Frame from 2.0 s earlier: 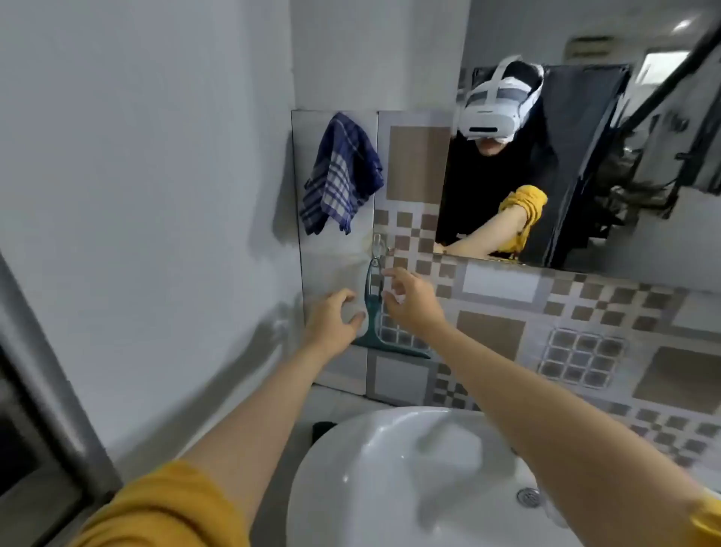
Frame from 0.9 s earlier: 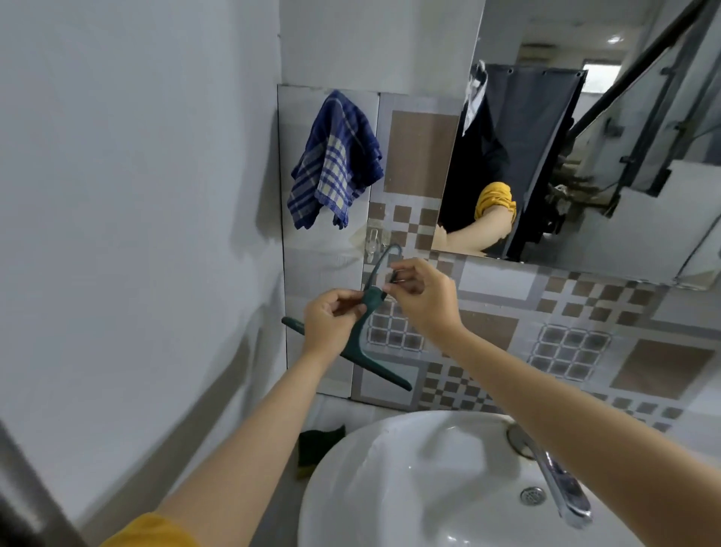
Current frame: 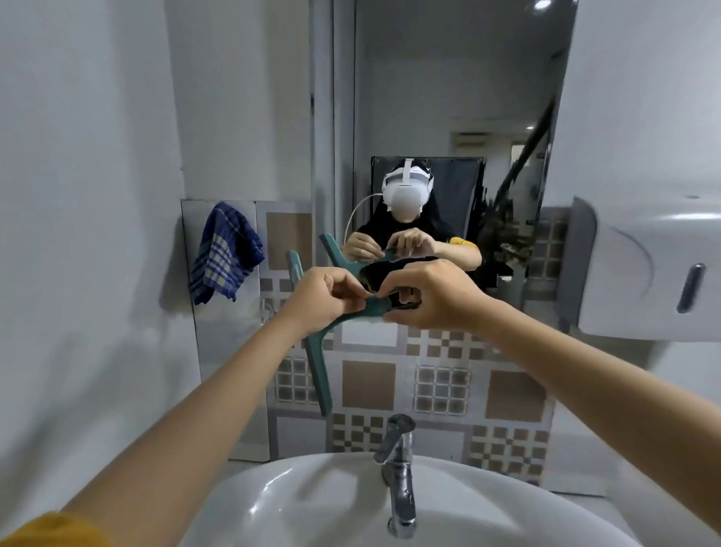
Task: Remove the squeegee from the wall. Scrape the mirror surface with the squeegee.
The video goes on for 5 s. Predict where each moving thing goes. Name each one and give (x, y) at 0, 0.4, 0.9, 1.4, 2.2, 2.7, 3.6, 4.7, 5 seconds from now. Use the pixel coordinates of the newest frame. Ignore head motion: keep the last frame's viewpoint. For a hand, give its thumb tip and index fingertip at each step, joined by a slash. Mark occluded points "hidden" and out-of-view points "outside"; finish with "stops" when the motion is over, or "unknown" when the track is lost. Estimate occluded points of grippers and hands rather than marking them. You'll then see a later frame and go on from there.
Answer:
teal squeegee: (333, 317) (393, 214) outside outside outside outside (532, 43) (355, 98) (347, 105)
left hand: (364, 304)/(369, 295) (381, 207)/(372, 183) (335, 170)/(320, 122) (321, 191)/(319, 147) (323, 191)/(319, 144) (322, 193)/(317, 148) (326, 194)/(322, 149) (319, 228)/(315, 179) (317, 230)/(316, 181)
right hand: (386, 316)/(383, 296) (432, 221)/(428, 202) (394, 7)/outside outside outside outside (532, 67)/(538, 71) (351, 120)/(360, 126) (348, 139)/(359, 138)

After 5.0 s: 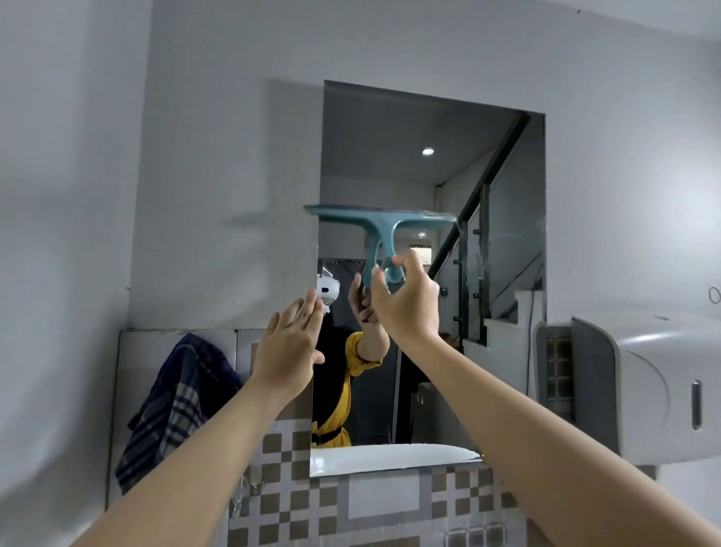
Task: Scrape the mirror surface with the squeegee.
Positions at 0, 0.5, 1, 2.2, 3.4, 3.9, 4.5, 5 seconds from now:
teal squeegee: (386, 232) (418, 240) (478, 249) (510, 296) (386, 317) (410, 315) (469, 335) (516, 359)
left hand: (316, 362)/(318, 304) (317, 359)/(317, 307) (314, 372)/(315, 316) (309, 403)/(313, 336) (312, 433)/(312, 366) (312, 427)/(313, 364) stops
right hand: (380, 265)/(390, 265) (437, 270)/(442, 253) (507, 279)/(508, 263) (507, 308)/(511, 317) (387, 361)/(398, 352) (423, 357)/(433, 339) (494, 383)/(499, 362) (539, 406)/(547, 391)

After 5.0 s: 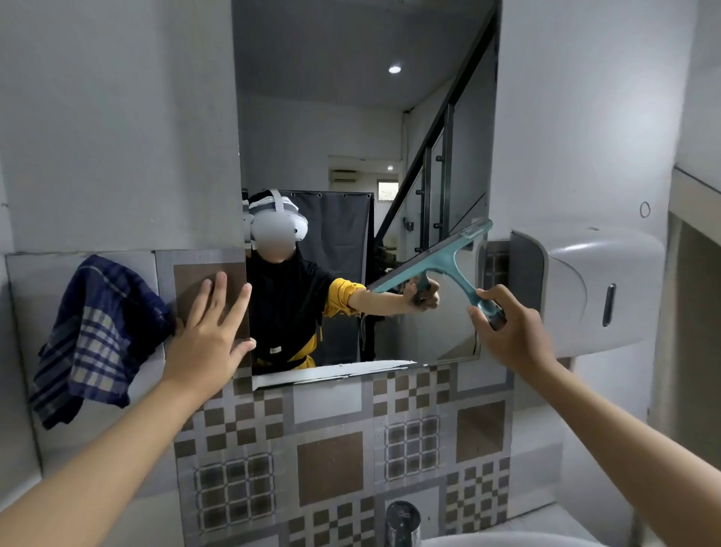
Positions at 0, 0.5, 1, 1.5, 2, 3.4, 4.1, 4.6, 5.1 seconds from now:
teal squeegee: (453, 272) (446, 297) (391, 310) (337, 315) (316, 321) (394, 326) (449, 353) (445, 372) (412, 382)
left hand: (249, 347)/(246, 287) (250, 347)/(247, 287) (250, 371)/(247, 304) (253, 374)/(246, 309) (253, 377)/(246, 315) (251, 388)/(248, 339) stops
right hand: (471, 313)/(478, 300) (446, 323)/(455, 324) (373, 318)/(381, 330) (309, 334)/(322, 341) (287, 357)/(305, 358) (420, 371)/(426, 346) (464, 401)/(474, 389) (449, 409)/(458, 409) (416, 410)/(419, 418)

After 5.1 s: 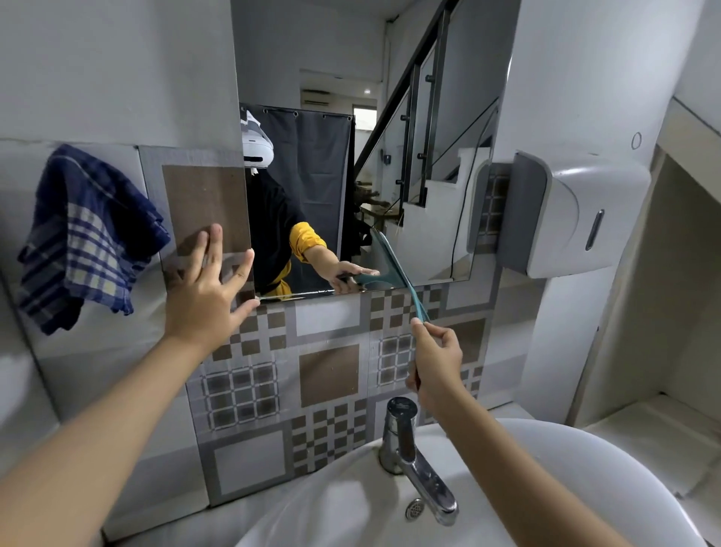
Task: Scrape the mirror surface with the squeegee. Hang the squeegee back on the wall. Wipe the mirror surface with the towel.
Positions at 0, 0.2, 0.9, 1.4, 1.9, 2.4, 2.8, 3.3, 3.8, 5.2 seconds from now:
teal squeegee: (413, 295) (390, 301) (331, 318) (317, 331) (296, 367) (276, 420) (266, 428) (206, 423) (201, 432) (208, 420)
left hand: (253, 302)/(249, 251) (253, 301)/(249, 251) (219, 314)/(227, 262) (220, 319)/(214, 265) (262, 352)/(261, 321) (288, 440)/(311, 431) (266, 435)/(284, 421) (196, 434)/(196, 413) (187, 437)/(189, 419) (31, 167)/(50, 165)
right hand: (416, 320)/(418, 327) (389, 326)/(392, 334) (307, 345)/(314, 351) (293, 369)/(304, 372) (310, 424)/(321, 399) (343, 472)/(334, 434) (315, 386)/(307, 354) (197, 363)/(196, 326) (194, 375)/(195, 341) (100, 174)/(97, 159)

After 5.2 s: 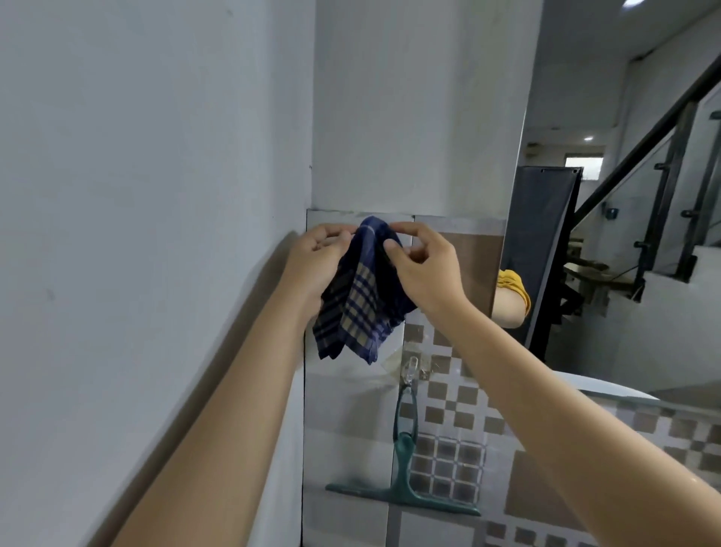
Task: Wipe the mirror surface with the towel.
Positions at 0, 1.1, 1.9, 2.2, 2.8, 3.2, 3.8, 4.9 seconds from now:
blue plaid towel: (363, 289) (460, 368) outside outside outside outside outside outside
left hand: (349, 231)/(359, 230) (480, 251)/(505, 236) outside outside (637, 179)/(581, 72) (559, 207)/(585, 77) (550, 208)/(582, 79) (557, 221)/(560, 110)
right hand: (388, 238)/(388, 226) (539, 315)/(545, 255) outside outside outside outside outside outside

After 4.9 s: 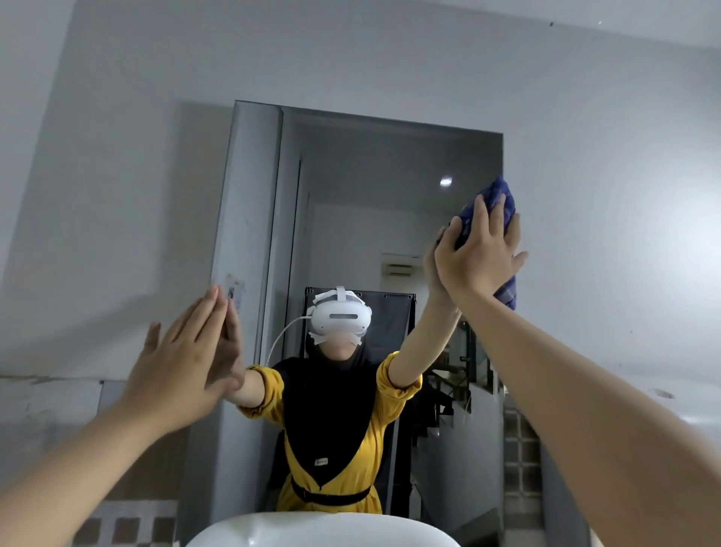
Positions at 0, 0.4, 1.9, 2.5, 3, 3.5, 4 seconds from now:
blue plaid towel: (489, 237) (399, 238) (396, 275) (482, 312) (358, 310) (236, 302) (353, 349)
left hand: (239, 386)/(224, 293) (207, 469)/(211, 345) (211, 431)/(197, 338) (214, 424)/(198, 337) (195, 516)/(204, 406) (178, 521)/(187, 406) (217, 512)/(206, 417)
right hand: (458, 222)/(478, 202) (364, 221)/(387, 198) (364, 294)/(355, 261) (455, 292)/(478, 275) (320, 295)/(343, 272) (194, 322)/(197, 284) (311, 378)/(304, 340)

